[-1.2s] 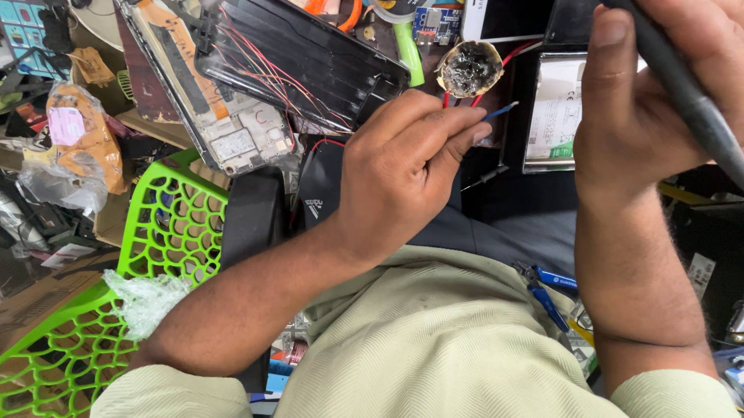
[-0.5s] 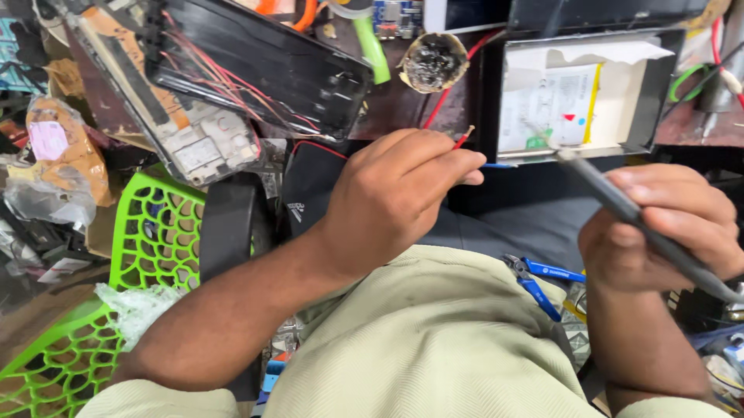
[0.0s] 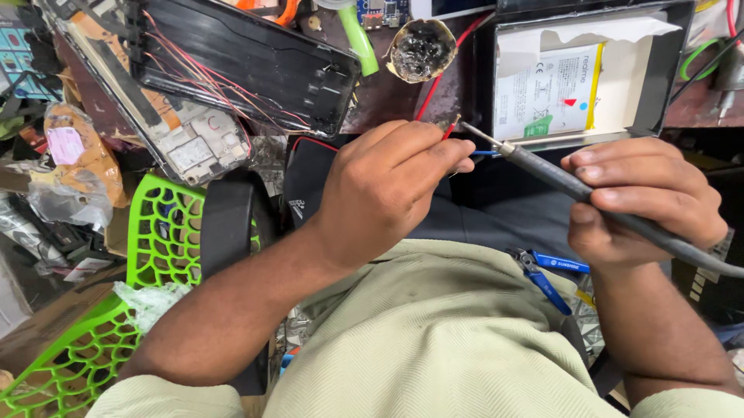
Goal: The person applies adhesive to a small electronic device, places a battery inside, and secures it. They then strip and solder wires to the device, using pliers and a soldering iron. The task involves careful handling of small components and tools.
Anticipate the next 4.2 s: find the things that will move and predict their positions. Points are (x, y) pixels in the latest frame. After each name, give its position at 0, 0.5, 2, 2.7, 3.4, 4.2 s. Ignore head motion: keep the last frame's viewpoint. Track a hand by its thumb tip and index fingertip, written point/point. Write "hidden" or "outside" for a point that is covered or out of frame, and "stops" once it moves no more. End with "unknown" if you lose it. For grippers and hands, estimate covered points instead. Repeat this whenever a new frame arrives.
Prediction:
soldering iron: (575, 188) (571, 186) (566, 188) (599, 187) (564, 214) hidden
short red wire: (449, 131) (448, 132) (446, 134) (450, 144) (414, 244) (468, 136)
short blue wire: (481, 153) (481, 154) (479, 154) (486, 178) (418, 235) (518, 177)
left hand: (457, 165)/(464, 148) (455, 166)/(463, 149) (458, 162)/(463, 148) (462, 187)/(462, 170) (404, 228)/(425, 219) (471, 163)/(510, 159)
right hand: (567, 198)/(598, 186) (561, 185)/(589, 184) (554, 193)/(581, 187) (595, 203)/(633, 187) (565, 232)/(594, 217) outside

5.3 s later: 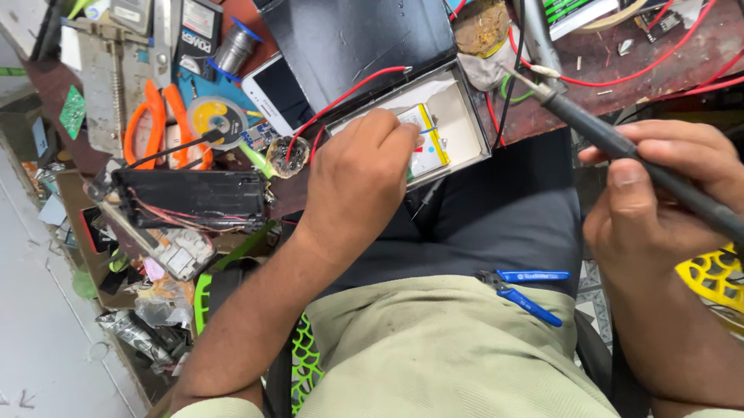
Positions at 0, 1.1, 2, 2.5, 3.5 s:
soldering iron: (610, 139) hidden (601, 159) (627, 169) (507, 159)
short blue wire: hidden (402, 217) (494, 235) (413, 137) (410, 130)
left hand: (409, 145)/(413, 137) (435, 241)/(461, 252) (473, 271)/(474, 245) (409, 168)/(399, 171) (404, 148)/(396, 151)
right hand: (628, 162)/(659, 149) (558, 202)/(614, 193) (494, 219)/(579, 190) (526, 173)/(602, 155) (466, 167)/(500, 178)

